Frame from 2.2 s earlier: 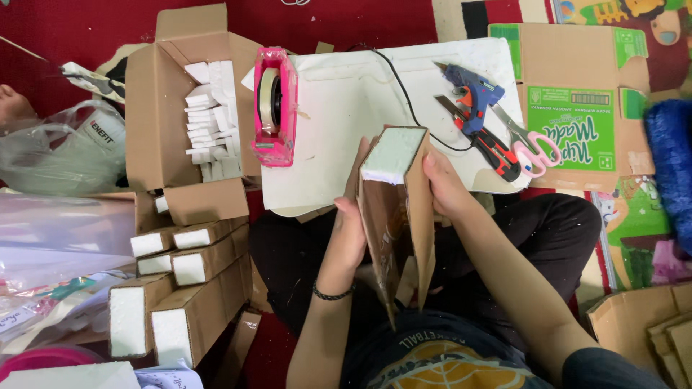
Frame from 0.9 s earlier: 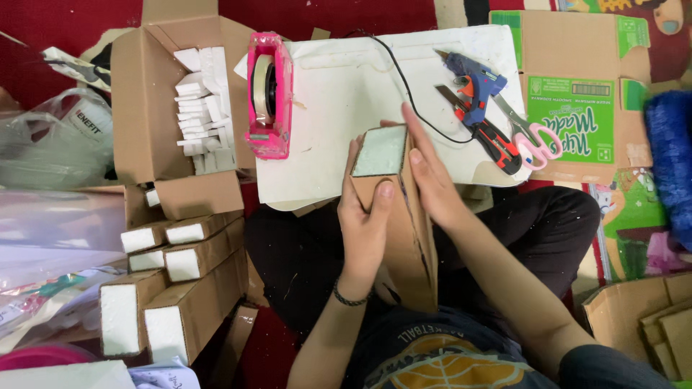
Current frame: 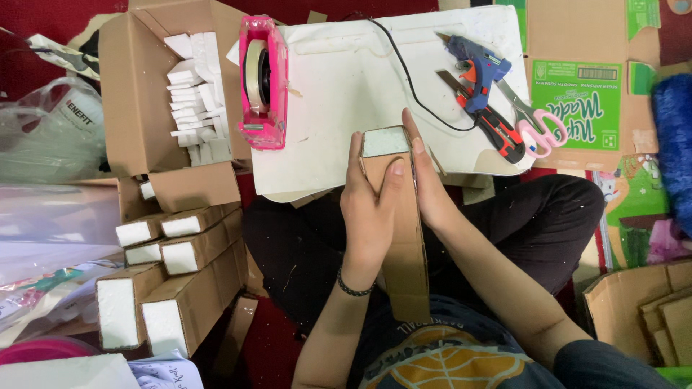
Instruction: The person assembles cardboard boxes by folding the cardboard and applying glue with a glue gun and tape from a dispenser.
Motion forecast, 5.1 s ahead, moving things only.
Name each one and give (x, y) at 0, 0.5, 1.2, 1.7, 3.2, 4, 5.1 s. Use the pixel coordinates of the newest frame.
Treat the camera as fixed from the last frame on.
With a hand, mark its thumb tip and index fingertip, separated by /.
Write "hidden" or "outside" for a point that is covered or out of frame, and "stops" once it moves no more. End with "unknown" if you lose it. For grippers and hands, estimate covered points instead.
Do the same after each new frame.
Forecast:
left hand: (398, 162)/(352, 132) (424, 182)/(364, 124) (385, 161)/(339, 131) (414, 210)/(344, 134) (427, 216)/(346, 131) (424, 220)/(348, 138) (413, 191)/(382, 140)
right hand: (409, 143)/(401, 109) (420, 118)/(399, 101) (402, 145)/(398, 111) (402, 133)/(389, 112) (402, 132)/(392, 107) (411, 144)/(398, 112) (431, 179)/(422, 139)

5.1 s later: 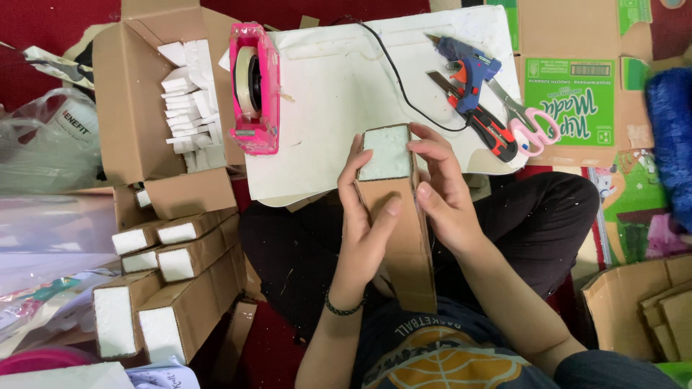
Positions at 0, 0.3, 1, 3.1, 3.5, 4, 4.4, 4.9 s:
cardboard box with white foam core: (398, 214) (396, 214) (399, 208) (389, 229) (377, 223) (373, 208) (374, 208) (376, 223)
left hand: (401, 198)/(369, 148) (403, 202)/(369, 157) (427, 237)/(357, 208) (351, 169)/(302, 176) (371, 174)/(301, 166) (395, 191)/(300, 174) (399, 192)/(303, 172) (381, 193)/(301, 174)
right hand: (420, 185)/(410, 145) (414, 193)/(407, 152) (428, 255)/(426, 175) unknown

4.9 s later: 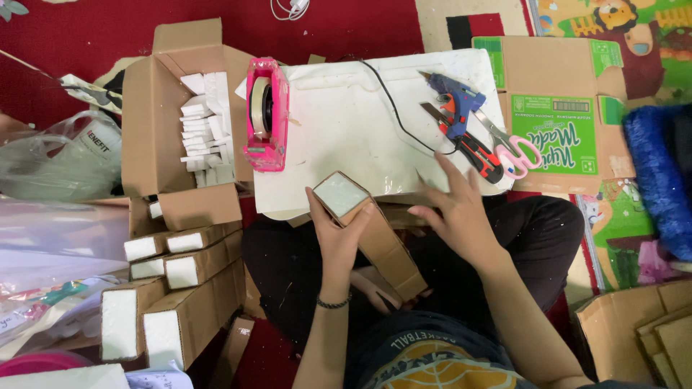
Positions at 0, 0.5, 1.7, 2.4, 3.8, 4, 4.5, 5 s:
cardboard box with white foam core: (371, 234) (366, 217) (407, 235) (406, 228) (402, 228) (403, 236) (387, 241) (378, 232)
left hand: (376, 206)/(303, 189) (403, 219)/(310, 192) (438, 288)/(379, 193) (426, 270)/(379, 202) (362, 203)/(389, 191) (362, 206)/(385, 187) (407, 291)/(347, 223) (395, 259)/(342, 208)
right hand: (416, 201)/(423, 194) (398, 213)/(381, 189) (404, 300)/(420, 185) (399, 277)/(422, 188) (453, 208)/(408, 173) (442, 218)/(399, 179) (433, 201)/(416, 192) (443, 144)/(464, 120)

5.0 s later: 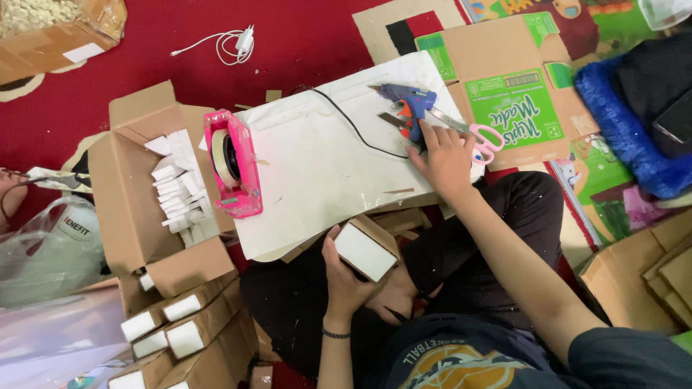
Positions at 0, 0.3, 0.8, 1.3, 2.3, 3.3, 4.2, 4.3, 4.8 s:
cardboard box with white foam core: (368, 249) (367, 249) (380, 255) (385, 257) (439, 345) (435, 344) (397, 243) (387, 243) (398, 224)
blue glue gun: (411, 99) (411, 99) (415, 64) (410, 75) stops
pink tape dispenser: (232, 164) (232, 164) (232, 164) (232, 164) (232, 164) (232, 164) (232, 164) (235, 165) (258, 164)
left hand: (391, 271)/(326, 235) (391, 272)/(328, 237) (397, 282)/(335, 235) (378, 273)/(302, 249) (385, 298)/(348, 289) (383, 308)/(349, 299) (260, 225)/(214, 217) (268, 210)/(212, 201) (302, 195)/(272, 197)
right hand: (409, 148)/(422, 121) (407, 138)/(424, 116) (415, 97)/(433, 69) (405, 174)/(400, 162) (416, 342)/(400, 299) (415, 334)/(393, 290) (406, 247)/(394, 213) (396, 245)/(386, 214) (411, 230)/(397, 202)

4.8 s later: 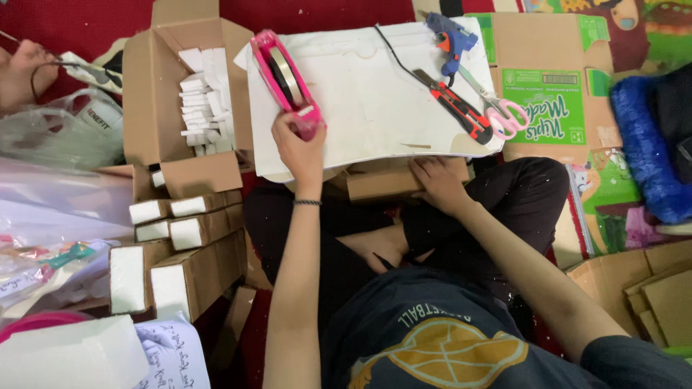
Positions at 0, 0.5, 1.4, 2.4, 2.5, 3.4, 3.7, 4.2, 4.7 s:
cardboard box with white foam core: (407, 178) (404, 175) (396, 154) (396, 154) (396, 154) (399, 190) (425, 159) (421, 133) (419, 120)
pink tape dispenser: (287, 83) (324, 85) (326, 83) (326, 70) stops
strip of clear tape: hidden hidden (342, 99) (378, 137) (381, 136) (369, 119) (363, 143) (361, 159) (359, 153)
left hand: (321, 125)/(293, 118) (345, 130)/(330, 117) (340, 125)/(332, 111) (336, 135)/(309, 119) (348, 176)/(339, 169) (359, 200)/(334, 166) (353, 154)/(344, 149) (341, 133)/(340, 138) (342, 122)/(339, 130)
right hand: (416, 192)/(409, 160) (406, 158)/(401, 158) (341, 93)/(343, 96) (378, 151)/(376, 159) (381, 149)/(377, 156) (374, 121)/(370, 133) (370, 136)/(369, 144) (371, 159)/(370, 165) (373, 162)/(371, 165)

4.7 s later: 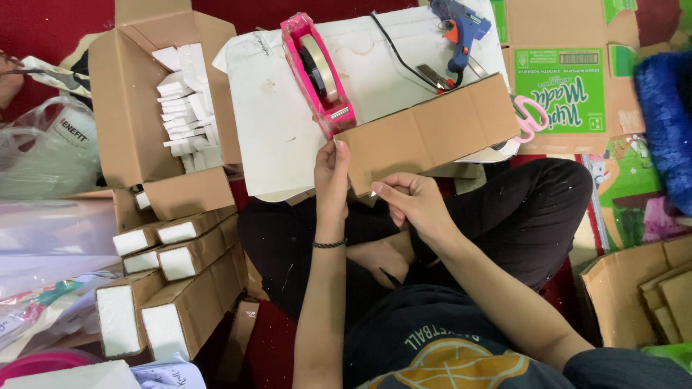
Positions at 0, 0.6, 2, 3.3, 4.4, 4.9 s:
left hand: (340, 140)/(336, 141) (339, 139)/(335, 141) (351, 145)/(335, 142) stops
right hand: (376, 187)/(374, 190) (377, 187)/(377, 187) (372, 191)/(375, 192) (374, 191)/(374, 189) (376, 191)/(380, 194) (373, 212)/(378, 210)

